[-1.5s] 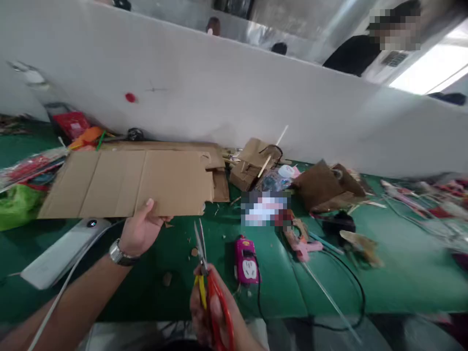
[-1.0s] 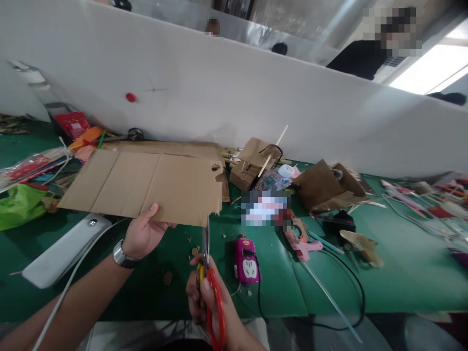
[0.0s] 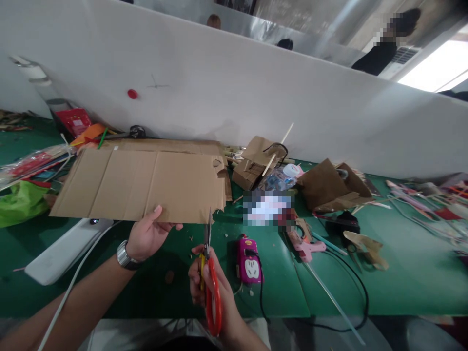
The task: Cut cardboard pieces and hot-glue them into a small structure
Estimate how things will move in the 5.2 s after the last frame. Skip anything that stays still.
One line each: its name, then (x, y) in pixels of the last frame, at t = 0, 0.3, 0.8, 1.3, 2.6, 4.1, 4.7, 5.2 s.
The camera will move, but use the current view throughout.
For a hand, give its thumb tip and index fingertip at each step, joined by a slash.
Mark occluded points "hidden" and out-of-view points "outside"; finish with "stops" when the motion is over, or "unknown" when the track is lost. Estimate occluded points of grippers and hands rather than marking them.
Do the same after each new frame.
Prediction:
creased cardboard sheet: (143, 185) (142, 185) (142, 185) (142, 185) (147, 185) (130, 184) (123, 191) (116, 191)
red and yellow scissors: (208, 265) (208, 263) (207, 263) (206, 262) (209, 265) (210, 267) (216, 271) (217, 265)
left hand: (164, 205)/(173, 210) (164, 205)/(174, 209) (164, 205)/(174, 211) (164, 204)/(172, 212) (166, 209)/(176, 215) (159, 208)/(170, 218) (163, 219)/(170, 228) (164, 222)/(170, 224)
right hand: (205, 263)/(194, 255) (204, 259)/(195, 253) (198, 260)/(195, 252) (197, 262)/(194, 255) (200, 259)/(193, 258) (199, 270)/(192, 254) (210, 267)/(197, 253) (209, 261)/(203, 261)

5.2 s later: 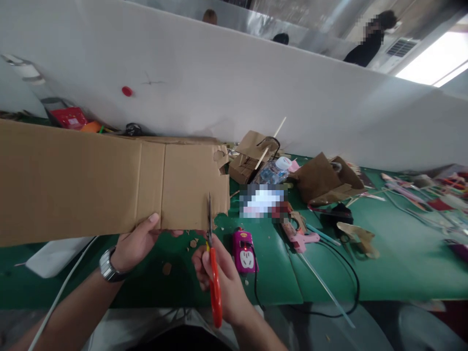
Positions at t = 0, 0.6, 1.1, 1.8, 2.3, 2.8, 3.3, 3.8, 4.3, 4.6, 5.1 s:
creased cardboard sheet: (113, 185) (118, 185) (118, 187) (129, 187) (156, 198) (135, 180) (123, 217) (113, 266) (148, 210) (145, 196) (122, 189)
red and yellow scissors: (211, 253) (210, 253) (209, 251) (210, 256) (205, 263) (215, 271) (239, 273) (238, 271) (248, 257) (233, 252) (209, 275)
left hand: (161, 215)/(167, 217) (159, 213)/(169, 216) (160, 214)/(170, 216) (164, 213)/(173, 218) (153, 212)/(154, 212) (147, 204)/(149, 207) (155, 211)/(151, 205) (147, 193)/(158, 195) (168, 229)/(169, 218) (169, 226)/(182, 240) (160, 212)/(173, 220)
right hand: (204, 249)/(199, 251) (200, 247)/(194, 248) (199, 244)/(192, 243) (200, 247)/(192, 246) (192, 253)/(194, 246) (209, 264)/(199, 262) (234, 266)/(222, 253) (220, 259)/(223, 257) (233, 236)/(234, 240) (216, 235)/(223, 235) (192, 286)/(198, 262)

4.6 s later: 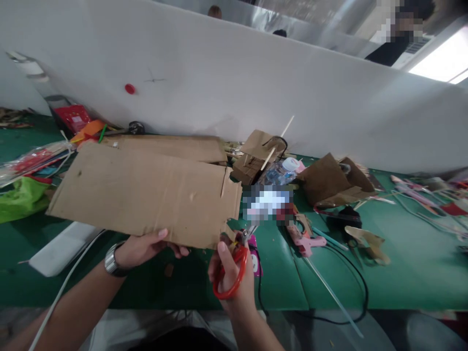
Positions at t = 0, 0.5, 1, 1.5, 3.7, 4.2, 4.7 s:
creased cardboard sheet: (146, 196) (123, 189) (125, 187) (128, 190) hidden hidden hidden
red and yellow scissors: (236, 255) (212, 279) (207, 282) (207, 270) hidden (231, 287) (218, 282)
left hand: (170, 228)/(184, 243) (162, 213)/(174, 221) (162, 213)/(175, 222) (167, 218)/(181, 228) unknown
right hand: (219, 238)/(226, 238) (194, 290)/(200, 265) (194, 299)/(190, 270) (197, 267)/(193, 258) unknown

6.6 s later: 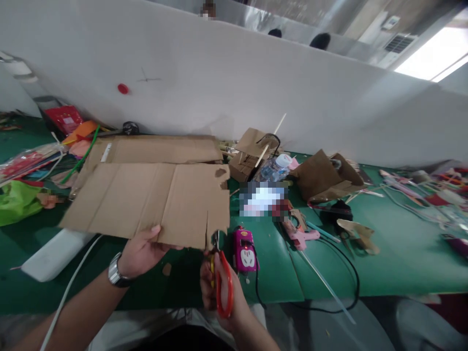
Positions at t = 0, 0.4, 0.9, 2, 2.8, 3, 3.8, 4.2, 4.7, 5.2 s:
creased cardboard sheet: (150, 203) (115, 201) (128, 198) (131, 203) (125, 203) (125, 203) (126, 197) (126, 195) (141, 199) (136, 198)
red and yellow scissors: (219, 263) (219, 282) (217, 264) (208, 251) (219, 258) (219, 259) (225, 264) (222, 271) (220, 271) (219, 280)
left hand: (161, 223)/(172, 221) (160, 215)/(176, 218) (165, 221)/(178, 224) (167, 217)/(176, 210) (168, 220)/(178, 219) (167, 221)/(178, 222) unknown
right hand: (217, 249)/(206, 257) (218, 276)/(201, 281) (212, 262)/(200, 263) (202, 249)/(198, 250) (212, 254)/(203, 256) (212, 254)/(202, 258) (221, 253)/(207, 261) (218, 267)/(201, 267) (218, 264)/(200, 270) (209, 274)/(202, 277)

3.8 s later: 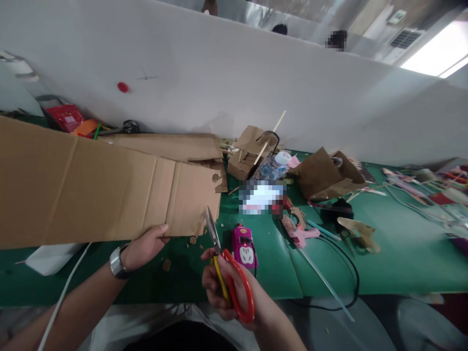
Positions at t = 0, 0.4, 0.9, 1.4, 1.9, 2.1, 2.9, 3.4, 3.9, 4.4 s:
creased cardboard sheet: (125, 196) (125, 193) (140, 198) (135, 197) (139, 199) (141, 197) (116, 200) (110, 202) (110, 200) (125, 199)
red and yellow scissors: (223, 261) (220, 268) (217, 267) (217, 277) (210, 275) (209, 271) (211, 241) (212, 235) (210, 235) (204, 235)
right hand: (219, 251)/(205, 258) (215, 264)/(199, 264) (216, 261)/(199, 267) (207, 271)/(200, 275) (201, 273)/(194, 271) (203, 268)/(197, 265) (213, 244)/(213, 239) (214, 235)/(215, 234) (209, 235)/(212, 234) (205, 236)/(201, 237)

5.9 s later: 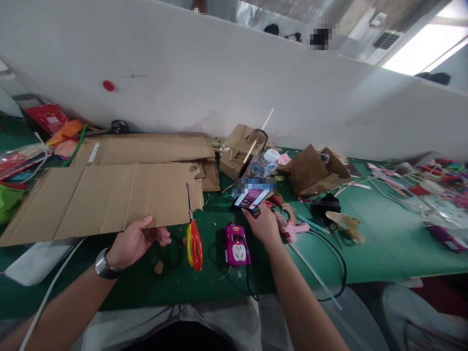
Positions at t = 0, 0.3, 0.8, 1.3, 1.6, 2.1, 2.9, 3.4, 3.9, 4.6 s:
right hand: (245, 209)/(251, 210) (241, 210)/(249, 208) (243, 209)/(248, 204) (247, 205)/(248, 205) (252, 205)/(249, 206) (248, 197)/(249, 204) (262, 189)/(256, 195) (249, 208)/(252, 200) (253, 203)/(251, 199) (249, 212)/(251, 201)

